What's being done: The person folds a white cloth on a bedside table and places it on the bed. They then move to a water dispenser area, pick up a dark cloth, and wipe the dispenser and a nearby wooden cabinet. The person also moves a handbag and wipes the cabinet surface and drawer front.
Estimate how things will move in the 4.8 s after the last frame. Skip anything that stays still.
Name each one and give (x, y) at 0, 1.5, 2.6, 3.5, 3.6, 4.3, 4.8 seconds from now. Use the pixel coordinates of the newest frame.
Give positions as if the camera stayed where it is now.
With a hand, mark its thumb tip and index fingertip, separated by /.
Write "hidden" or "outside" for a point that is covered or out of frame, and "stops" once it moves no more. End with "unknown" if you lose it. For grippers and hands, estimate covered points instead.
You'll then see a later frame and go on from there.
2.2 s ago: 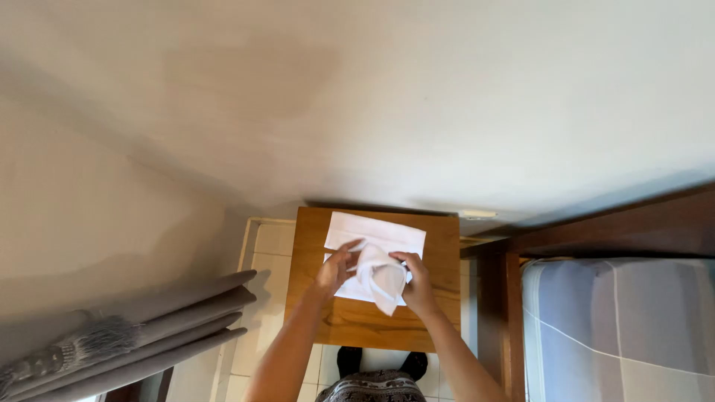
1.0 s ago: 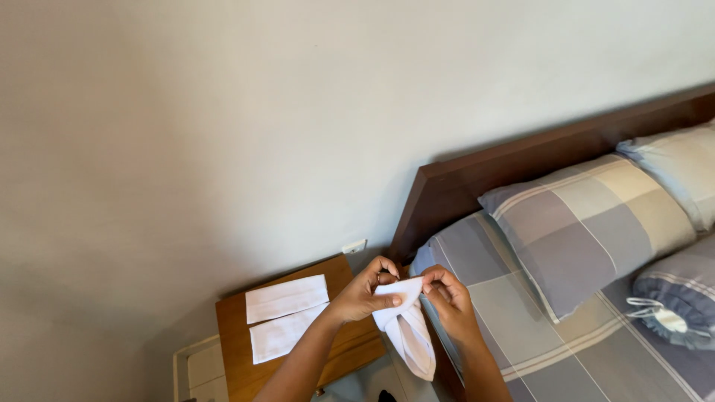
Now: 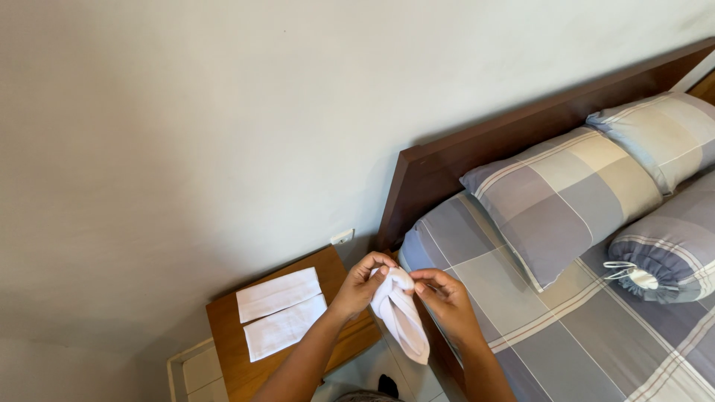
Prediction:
white cloth folded into a cone: (400, 312) (398, 306) (387, 311) (391, 315) (392, 314) (363, 291) (360, 274)
left hand: (387, 268)/(394, 267) (400, 280)/(401, 269) (392, 282)/(387, 271) (393, 297)/(385, 274) (391, 299)/(385, 272) (367, 276)/(377, 283) (334, 257)/(360, 262)
right hand: (417, 287)/(412, 277) (411, 282)/(415, 274) (398, 287)/(398, 279) (403, 295)/(401, 294) (405, 291)/(398, 293) (387, 299)/(375, 264) (378, 297)/(374, 282)

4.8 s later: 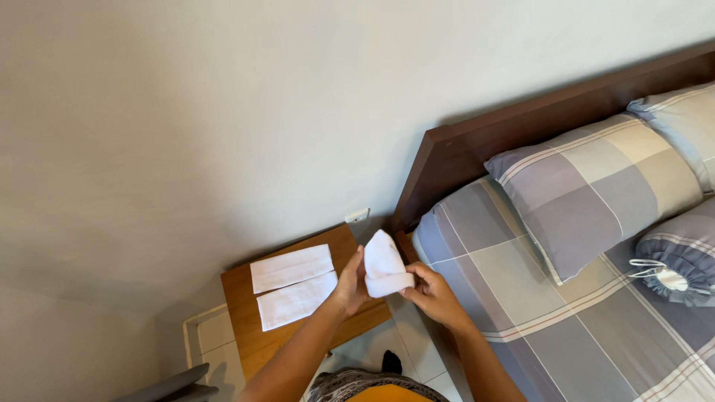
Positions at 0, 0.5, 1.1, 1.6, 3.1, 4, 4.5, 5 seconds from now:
white cloth folded into a cone: (384, 266) (383, 263) (362, 260) (337, 269) (342, 344) (342, 354) (328, 355) (330, 349)
left hand: (360, 246)/(385, 253) (365, 240)/(380, 244) (360, 297)/(326, 249) (335, 302)/(315, 272) (343, 358)/(315, 343) (339, 367)/(323, 346) (336, 368)/(313, 348) (337, 363)/(309, 341)
right hand: (401, 290)/(398, 275) (395, 295)/(394, 264) (370, 288)/(371, 270) (364, 291)/(362, 272) (343, 347)/(334, 332) (345, 356)/(325, 343) (325, 356)/(327, 351) (343, 357)/(321, 334)

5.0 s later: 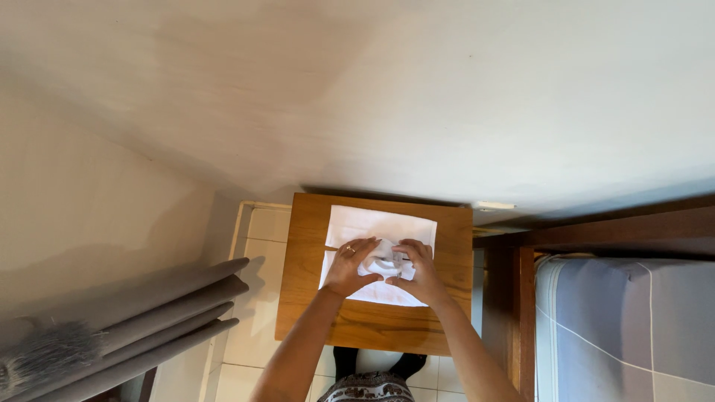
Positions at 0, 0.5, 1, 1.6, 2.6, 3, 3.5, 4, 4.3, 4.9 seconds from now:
white cloth folded into a cone: (387, 260) (385, 261) (381, 255) (385, 249) (427, 268) (427, 268) (427, 268) hidden hidden hidden
left hand: (379, 279)/(379, 242) (372, 282)/(377, 245) (375, 281)/(368, 238) (364, 258)/(372, 242) (356, 267)/(361, 251) (393, 303)/(399, 292) outside outside outside outside
right hand: (387, 282)/(392, 249) (388, 283)/(388, 247) (382, 271)/(381, 243) (389, 263)/(382, 244) (391, 294)/(397, 255) (457, 367)/(467, 356) outside outside outside outside

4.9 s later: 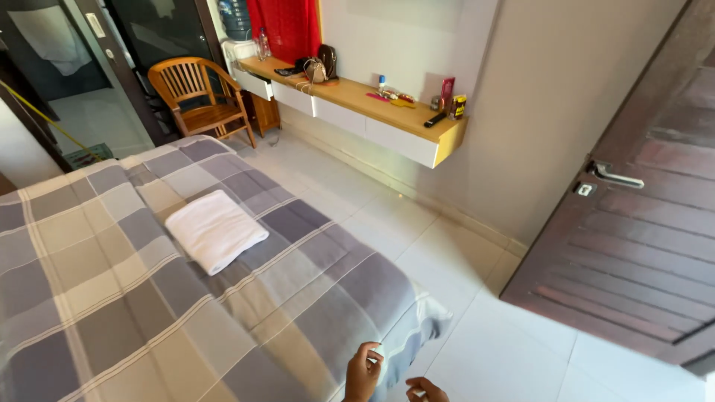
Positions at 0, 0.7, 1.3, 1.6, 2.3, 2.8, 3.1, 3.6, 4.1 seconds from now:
left hand: (378, 356)/(376, 341) (431, 282)/(429, 270) (408, 229)/(402, 225) (379, 201)/(376, 200) (318, 154)/(315, 152) (281, 117)/(278, 115) (255, 106)/(253, 102) (237, 92)/(237, 89) (246, 86)/(247, 85)
right hand: (410, 388)/(408, 378) (458, 305)/(449, 299) (426, 239)/(420, 238) (404, 206)/(398, 204) (336, 148)/(334, 150) (296, 116)/(296, 118) (273, 103)/(272, 104) (284, 83)/(291, 77) (277, 82)/(285, 83)

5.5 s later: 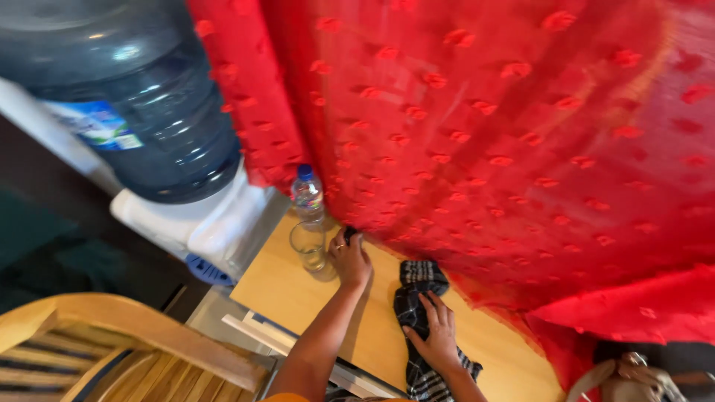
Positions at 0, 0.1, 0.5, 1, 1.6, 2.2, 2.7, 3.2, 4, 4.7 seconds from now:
dark striped cloth: (425, 326) (426, 329) (421, 358) (426, 352) (430, 359) (418, 354) (400, 344) (416, 312) (358, 326) (361, 308)
small round black object: (351, 234) (357, 243) (410, 307) (523, 366) (563, 387) hidden hidden hidden hidden hidden
clear drinking glass: (312, 249) (312, 249) (312, 249) (312, 249) (312, 249) (312, 249) (312, 249) (331, 262) (277, 365) (283, 364)
left hand: (364, 252)/(357, 233) (365, 256)/(367, 245) (417, 306)/(412, 291) (462, 347)/(469, 320) (410, 326)/(412, 314) (342, 351)/(332, 335) (339, 315)/(316, 302) (352, 270)/(314, 254) (306, 360)/(268, 345) (310, 361)/(278, 344)
right hand: (407, 327)/(424, 293) (407, 328)/(425, 295) (423, 321)/(443, 300) (523, 360)/(532, 361) (407, 359)/(434, 322) (393, 374)/(394, 335) (373, 369)/(367, 319) (379, 299)/(385, 261) (333, 347)/(307, 315) (334, 316)/(316, 279)

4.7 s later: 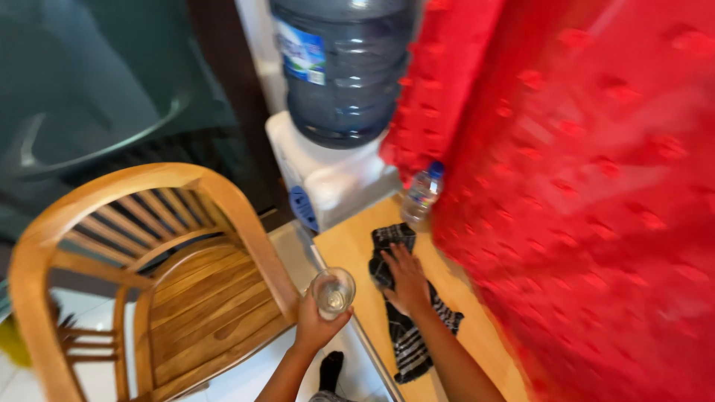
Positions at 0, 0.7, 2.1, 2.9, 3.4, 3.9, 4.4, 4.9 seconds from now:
dark striped cloth: (409, 299) (488, 361) (413, 314) (378, 254) (377, 240) (406, 269) (488, 360) (460, 337)
clear drinking glass: (332, 294) (445, 274) (466, 254) stops
small plastic bottle with blue cap: (421, 195) (421, 195) (415, 189) (319, 240) (297, 245) (346, 233) (408, 216) (423, 187)
left hand: (350, 308)/(333, 279) (447, 296)/(441, 270) (424, 209)/(403, 188) (339, 266)/(319, 245) (321, 267)/(302, 252) (361, 259)/(343, 241) (415, 244)/(396, 218) (429, 220)/(416, 195)
right hand: (382, 291)/(383, 252) (459, 357)/(481, 327) (388, 331)/(402, 293) (350, 233)/(364, 203) (356, 212)/(374, 191) (380, 251)/(396, 221) (461, 331)/(490, 312) (442, 294)/(470, 277)

